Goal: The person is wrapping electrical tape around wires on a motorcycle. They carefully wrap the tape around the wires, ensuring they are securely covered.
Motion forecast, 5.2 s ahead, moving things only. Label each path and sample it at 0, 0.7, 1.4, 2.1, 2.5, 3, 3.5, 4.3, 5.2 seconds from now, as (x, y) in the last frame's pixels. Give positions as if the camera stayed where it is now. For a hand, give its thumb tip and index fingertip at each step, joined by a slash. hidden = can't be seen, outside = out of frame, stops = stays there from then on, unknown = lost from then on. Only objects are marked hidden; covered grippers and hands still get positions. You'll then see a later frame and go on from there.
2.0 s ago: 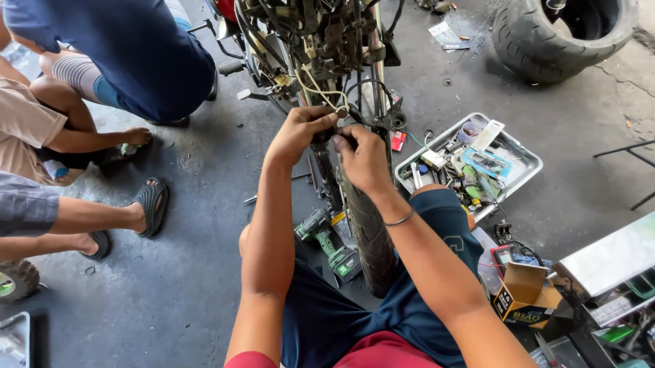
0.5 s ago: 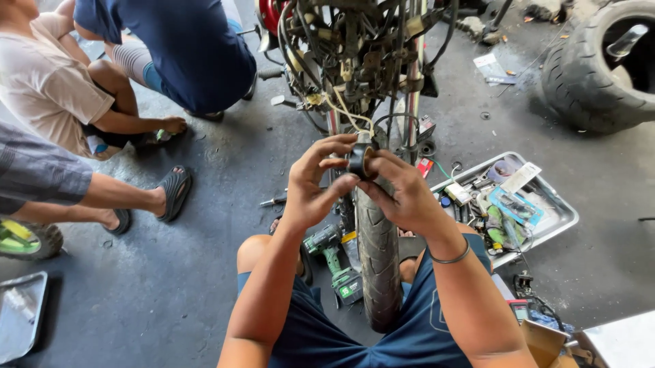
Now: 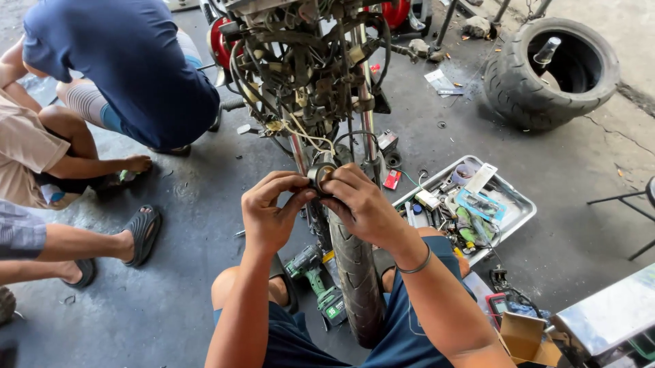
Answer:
black electrical tape roll: (322, 179) (328, 172) (331, 167) stops
left hand: (312, 187)/(305, 182) (312, 181)/(308, 182) (316, 177)/(312, 176) (316, 177)/(316, 177) stops
right hand: (321, 196)/(322, 194) (325, 190)/(322, 185) (325, 186)/(323, 183) (330, 186)/(327, 178) stops

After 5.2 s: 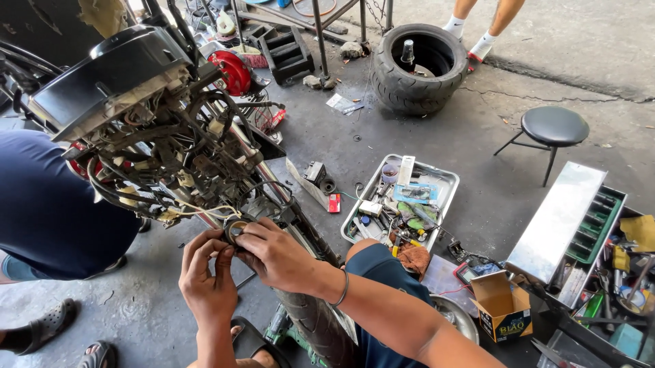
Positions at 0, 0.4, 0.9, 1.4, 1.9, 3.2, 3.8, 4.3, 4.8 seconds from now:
cream and black motorcycle wires: (222, 213) (220, 214) (221, 211) (215, 224) (220, 214) stops

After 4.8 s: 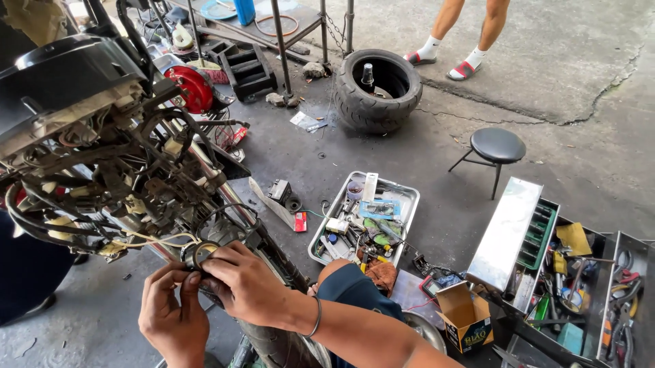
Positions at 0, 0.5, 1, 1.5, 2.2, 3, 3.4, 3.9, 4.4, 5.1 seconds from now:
black electrical tape roll: (206, 256) (210, 251) (210, 256) (214, 244) (132, 293) (182, 247) (182, 248) (182, 250) (186, 263) (193, 274)
cream and black motorcycle wires: (181, 241) (184, 241) (185, 242) (176, 244) (190, 241) (191, 225) (192, 228) (194, 233) (193, 243) (170, 244)
left hand: (190, 272)/(188, 276) (195, 271)/(179, 262) (192, 273)/(192, 269) (202, 273)/(168, 256) (103, 295)/(106, 300) (172, 248)/(172, 251) (171, 255)/(178, 251) (147, 245)/(181, 237) (166, 267)/(174, 254) (164, 277)/(166, 278)
right hand: (206, 277)/(200, 270) (212, 274)/(207, 264) (215, 280)/(208, 266) (218, 266)/(214, 256) (232, 241)/(231, 233) (196, 242)/(187, 221) (195, 243)/(189, 235) (199, 234)/(199, 234) (212, 242)/(190, 210) (190, 297)/(192, 284)

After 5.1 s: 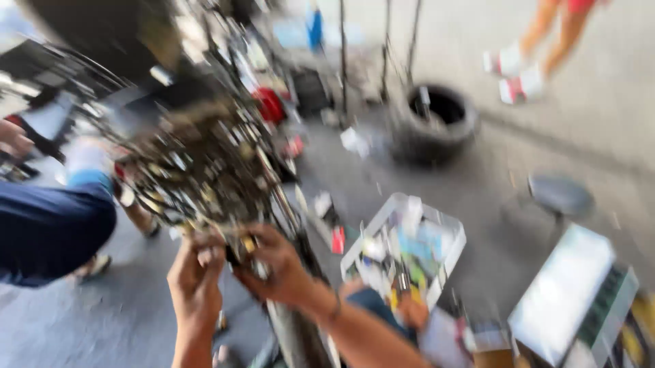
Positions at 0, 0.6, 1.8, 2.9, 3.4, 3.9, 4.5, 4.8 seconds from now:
black electrical tape roll: (242, 248) (191, 256) (197, 228) (183, 196) (181, 200) (181, 202) stops
cream and black motorcycle wires: (226, 221) (209, 219) hidden hidden (154, 193) stops
left hand: (219, 247)/(219, 249) (168, 246)/(167, 248) (173, 225)/(172, 224) (162, 195)/(155, 201) (157, 197)/(165, 199) (152, 200)/(165, 207) (160, 197)/(153, 193) (163, 197)/(161, 198)
right hand: (237, 267)/(240, 256) (217, 216)/(217, 205) (198, 202)/(207, 215) (186, 224)/(184, 222) (179, 229)/(177, 227) (168, 211)/(177, 188) (178, 192)/(196, 187) (178, 197)/(200, 187)

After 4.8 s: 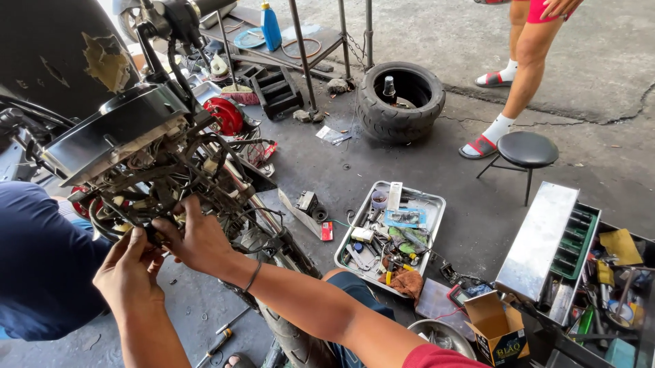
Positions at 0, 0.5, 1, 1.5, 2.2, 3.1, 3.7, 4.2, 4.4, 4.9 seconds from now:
black electrical tape roll: (162, 231) (151, 238) (140, 244) (129, 251) (124, 252) (156, 241) (174, 235) hidden hidden hidden
cream and black motorcycle wires: (130, 223) (132, 225) (138, 228) (146, 228) (146, 230) hidden hidden hidden hidden (152, 237)
left hand: (141, 226)/(140, 227) (142, 228)/(136, 231) (135, 233)/(135, 245) (143, 237)/(137, 255) (136, 241)/(118, 246) (161, 218)/(148, 228) (145, 216)/(161, 226) (161, 215)/(165, 231) (161, 217)/(164, 231) (130, 233)/(165, 222)
right hand: (156, 223)/(178, 212) (150, 234)/(164, 225) (154, 239)/(166, 232) (162, 241)/(159, 250) (155, 235)/(159, 246) (170, 255)/(187, 266) (165, 255)/(168, 254) (173, 261)/(169, 253) (173, 260)/(169, 249) (161, 251)/(168, 253)

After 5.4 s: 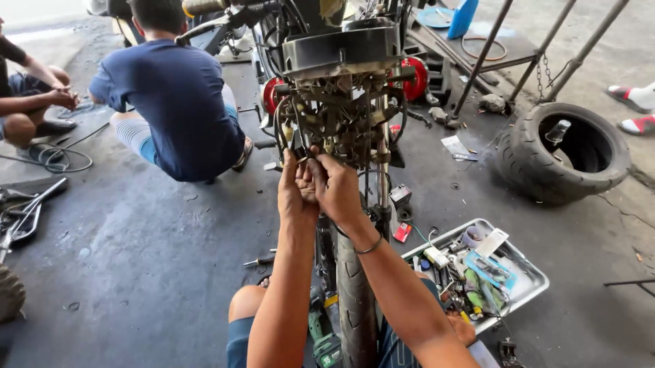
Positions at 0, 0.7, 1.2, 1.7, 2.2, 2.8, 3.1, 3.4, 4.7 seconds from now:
black electrical tape roll: hidden (301, 157) (326, 151) (321, 159) (327, 160) (312, 164) (303, 166) (294, 168) (300, 170)
cream and black motorcycle wires: (304, 155) (308, 146) (312, 139) (306, 142) (312, 147) (316, 151) (315, 165) (315, 164) (321, 166)
left hand: (287, 155)/(304, 152) (323, 153)/(287, 145) (310, 141)/(314, 140) (306, 143)/(298, 149) (310, 147)/(307, 163) (315, 147)/(314, 161) (308, 162)/(307, 170) (307, 170)/(286, 167) (312, 171)/(307, 176)
right hand: (305, 162)/(304, 166) (310, 172)/(310, 175) (318, 163)/(318, 175) (314, 169)/(318, 181) (311, 179)/(314, 173) (315, 177)/(319, 179) (322, 170)/(318, 179) (316, 171)/(317, 175) (321, 172)/(322, 174)

